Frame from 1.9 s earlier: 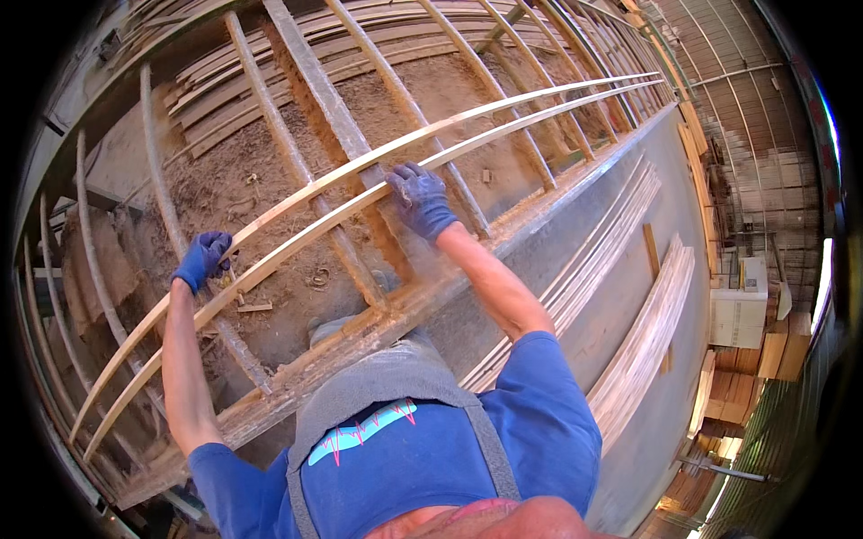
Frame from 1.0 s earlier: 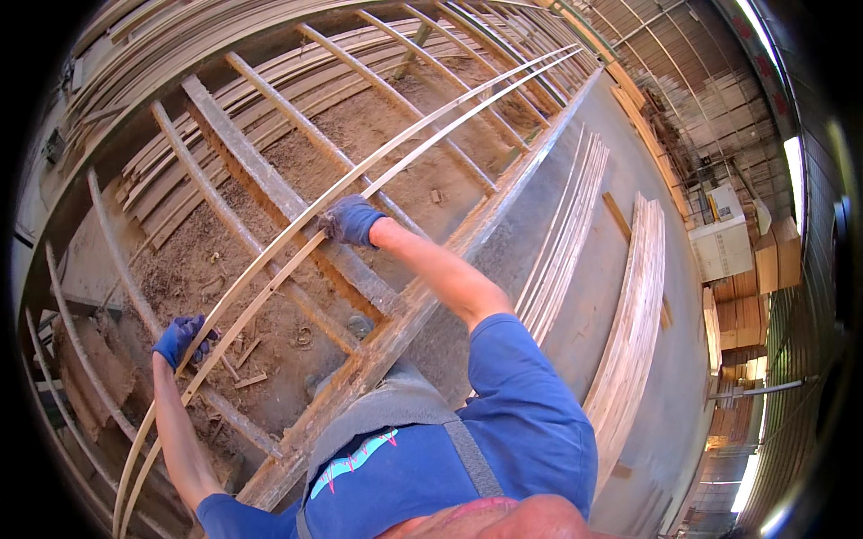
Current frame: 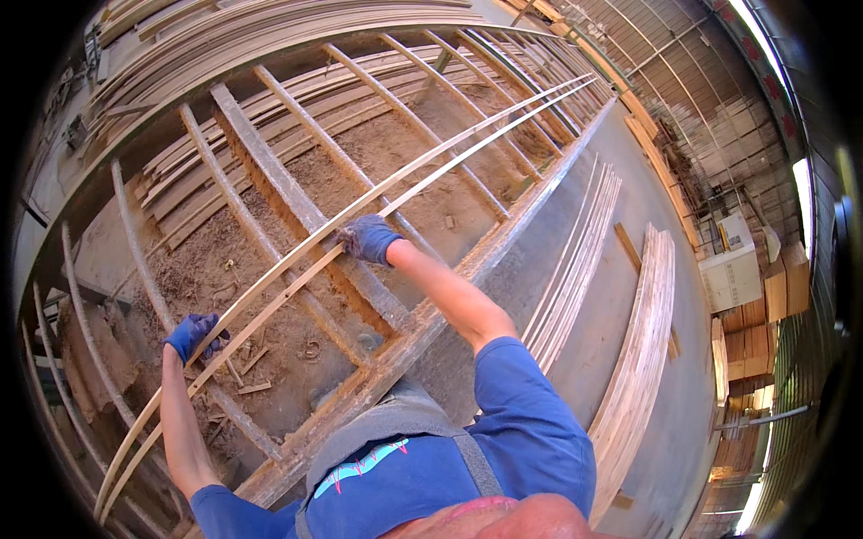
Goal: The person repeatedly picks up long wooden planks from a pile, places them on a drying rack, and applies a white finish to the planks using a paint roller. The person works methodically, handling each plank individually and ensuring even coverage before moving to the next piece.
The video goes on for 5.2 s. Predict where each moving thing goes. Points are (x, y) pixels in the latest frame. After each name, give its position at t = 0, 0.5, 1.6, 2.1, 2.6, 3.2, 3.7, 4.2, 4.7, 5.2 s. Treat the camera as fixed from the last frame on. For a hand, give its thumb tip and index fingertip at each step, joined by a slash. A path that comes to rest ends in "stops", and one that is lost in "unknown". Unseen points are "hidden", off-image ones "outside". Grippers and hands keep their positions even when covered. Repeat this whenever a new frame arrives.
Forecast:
long thin wooden strip: (334, 222) (281, 261) (291, 246) (287, 253) (263, 268) (267, 296) (203, 330) (155, 349) (120, 425) (120, 425)
long thin wooden strip: (330, 256) (302, 275) (319, 259) (312, 257) (268, 271) (270, 302) (210, 334) (164, 357) (129, 430) (129, 430)
left hand: (215, 313)/(222, 335) (231, 306)/(239, 321) (240, 327)/(226, 324) (255, 337)/(232, 324) (240, 352)/(224, 349) (248, 397)/(226, 387) (243, 475)/(212, 473) outside outside (403, 524)/(403, 514)
right hand: (349, 245)/(344, 241) (366, 236)/(357, 232) (368, 245)/(364, 232) (371, 241)/(361, 229) (390, 217)/(385, 200) (397, 262)/(388, 238) (187, 409)/(183, 400) (198, 382)/(201, 382) outside (215, 538)/(215, 535)

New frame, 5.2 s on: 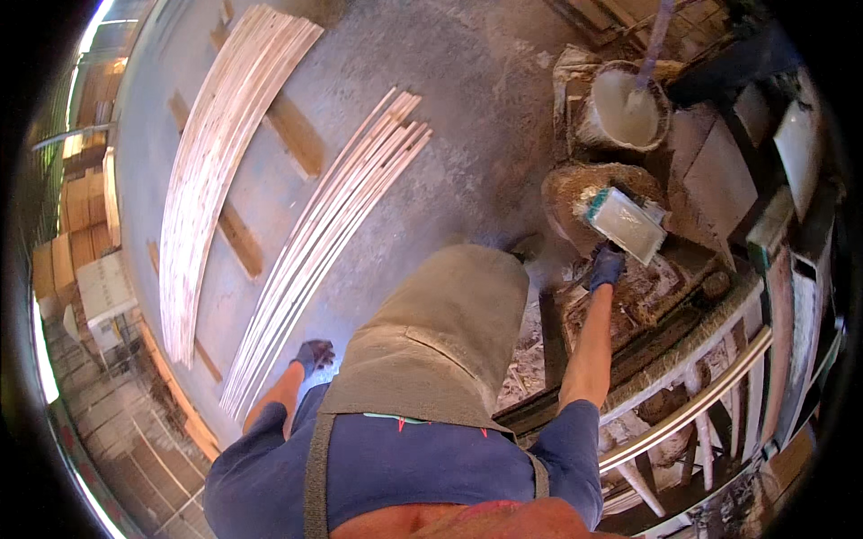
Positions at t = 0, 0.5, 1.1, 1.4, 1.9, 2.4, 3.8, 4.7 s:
teal and white box-shaped roller applicator: (624, 224) (673, 241) (583, 523) (618, 496) (799, 324) (719, 422) (325, 529) (288, 518)
left hand: (331, 343)/(333, 349) (354, 262)/(358, 267) (397, 276)/(394, 281) (396, 278)/(393, 278) (407, 255)/(407, 262) (414, 259)/(414, 263) (301, 417)/(304, 412) (262, 440)/(265, 437)
right hand: (605, 237)/(605, 234) (659, 269)/(651, 271) (566, 503)/(560, 499) (593, 483)/(588, 480) (780, 331)/(774, 328) (696, 422)/(700, 418) (335, 520)/(339, 521) (297, 514)/(301, 515)

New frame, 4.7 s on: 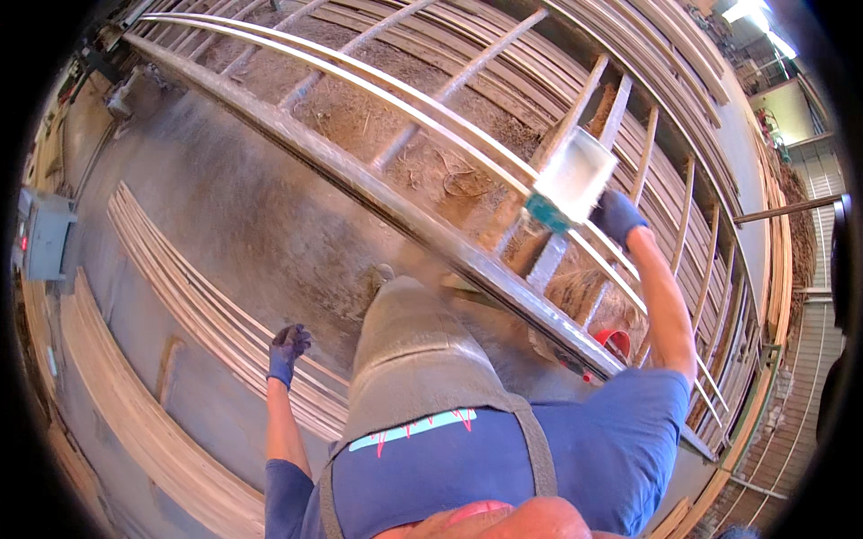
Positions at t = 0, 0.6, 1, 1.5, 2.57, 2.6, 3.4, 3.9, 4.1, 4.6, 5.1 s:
long thin wooden strip: (431, 104) (431, 104) (431, 104) (431, 104) (719, 390) (718, 391) (345, 42) stops
teal and white box-shaped roller applicator: (570, 181) (666, 292) (706, 343) (723, 375) (733, 410) (733, 410) (729, 407) (725, 370) (719, 351) (653, 271) (434, 86)
left hand: (296, 329)/(300, 328) (450, 476)/(452, 472) (535, 459)/(531, 454) (579, 494)/(578, 491) (717, 389)/(718, 387) (717, 390)/(718, 388) (729, 410)/(734, 403) (656, 469)/(652, 466) (634, 469)/(626, 466) (525, 506)/(532, 501) (295, 424)/(299, 420)
right hand: (587, 207)/(590, 201) (674, 313)/(674, 304) (710, 357)/(709, 351) (724, 385)/(725, 376) (734, 420)/(735, 417) (734, 420)/(735, 418) (730, 417)/(731, 412) (724, 382)/(723, 378) (717, 362)/(716, 358) (655, 287)/(660, 287) (453, 111)/(463, 115)

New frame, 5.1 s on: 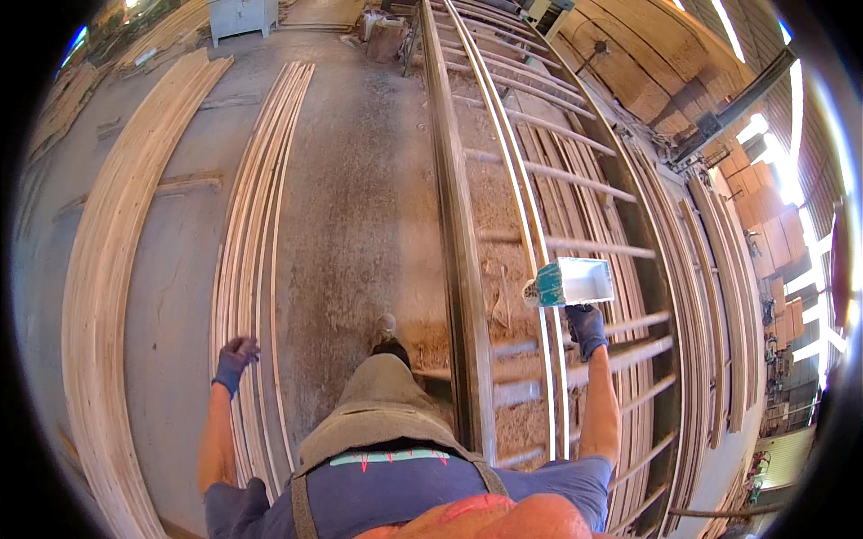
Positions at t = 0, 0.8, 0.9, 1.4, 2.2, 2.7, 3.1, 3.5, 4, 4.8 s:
teal and white box-shaped roller applicator: (573, 282) (503, 69) (497, 57) (474, 21) outside outside outside (408, 20) (404, 23) (399, 18)
left hand: (250, 341)/(254, 342) (298, 110)/(300, 115) (315, 73)/(316, 78) (332, 104)/(336, 106) (360, 37)/(361, 42) (371, 22)/(371, 25) (353, 17)/(353, 21) (337, 21)/(337, 24) (336, 16)/(335, 20) outside
right hand: (567, 305)/(569, 312) (500, 76)/(503, 82) (493, 63)/(496, 68) (472, 23)/(474, 27) outside outside outside (408, 24)/(409, 26) (403, 27)/(404, 29) (456, 12)/(465, 13)

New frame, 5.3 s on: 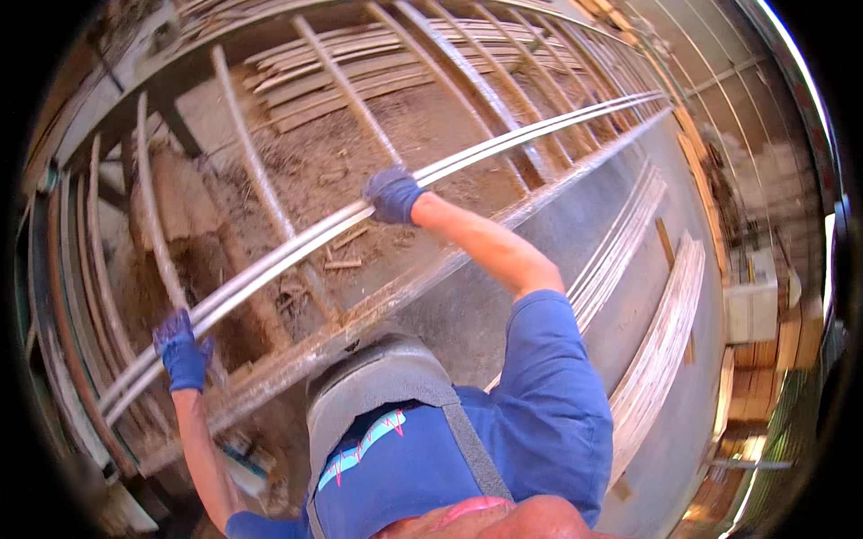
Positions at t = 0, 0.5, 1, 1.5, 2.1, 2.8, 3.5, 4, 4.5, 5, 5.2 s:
long thin wooden strip: (438, 166) (452, 208) (441, 204) (467, 189) (333, 270) (467, 188) (467, 188) (467, 188) (467, 188) (327, 278) (301, 274)
long thin wooden strip: (441, 174) (454, 214) (433, 215) (457, 198) (341, 273) (326, 318) (456, 221) (455, 220) (449, 222) (340, 309) (311, 304)
left hand: (204, 340)/(182, 310) (208, 385)/(194, 363) (236, 346)/(226, 334) (231, 339)/(229, 329) (327, 348)/(320, 339) (280, 349)/(292, 345) (253, 360)/(261, 355) (253, 359)/(258, 351) (249, 361)/(253, 348) (273, 354)/(281, 350) (272, 331)/(280, 329)
right hand: (381, 205)/(379, 199) (386, 258)/(383, 250) (459, 194)/(463, 182) (481, 179)/(475, 187) (497, 186)/(490, 181) (507, 205)/(502, 199) (486, 201)/(484, 211) (486, 203)/(482, 210) (483, 210)/(483, 213) (430, 218)/(418, 196) (394, 225)/(376, 206)

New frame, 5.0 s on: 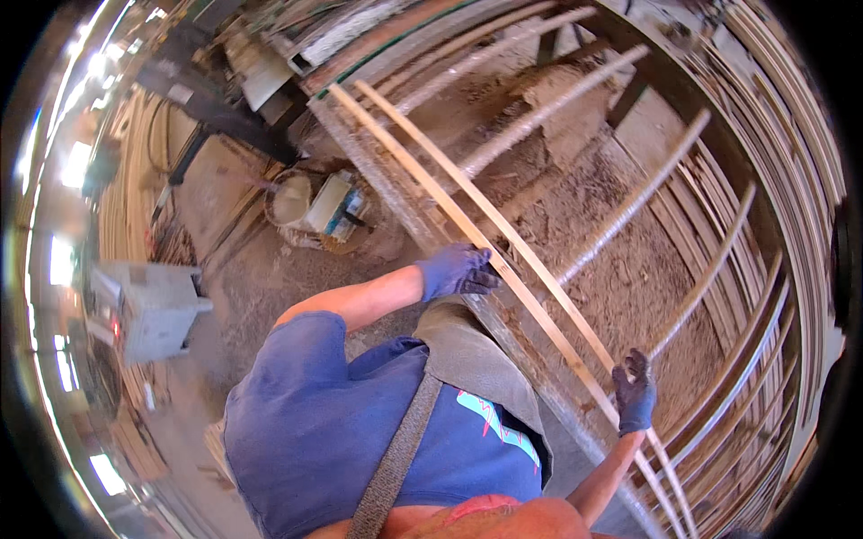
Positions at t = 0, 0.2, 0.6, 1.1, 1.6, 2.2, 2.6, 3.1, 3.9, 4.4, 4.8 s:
long thin wooden strip: (556, 290) (551, 264) (546, 269) (581, 318) (578, 309) (551, 290) (571, 306) (577, 307) (479, 214) hidden hidden
long thin wooden strip: (534, 307) (532, 280) (525, 285) (541, 323) (552, 317) (546, 295) (564, 311) (572, 311) (473, 221) hidden hidden
left hand: (488, 251)/(491, 258) (509, 248)/(509, 255) (500, 250)/(501, 257) (465, 234)/(475, 242) (488, 228)/(494, 245) (484, 223)/(493, 235) (479, 223)/(493, 230) (485, 227)/(493, 234) (369, 379)/(370, 369) (270, 422)/(275, 418) (282, 467)/(285, 460)
right hand: (619, 369)/(635, 354) (606, 338)/(617, 319) (624, 382)/(635, 373) (613, 336)/(621, 320) (598, 341)/(604, 334) (589, 353)/(603, 338) (606, 347)/(613, 330) (596, 353)/(608, 337) (578, 318)/(588, 301) (298, 348)/(302, 344) (204, 423)/(206, 420)

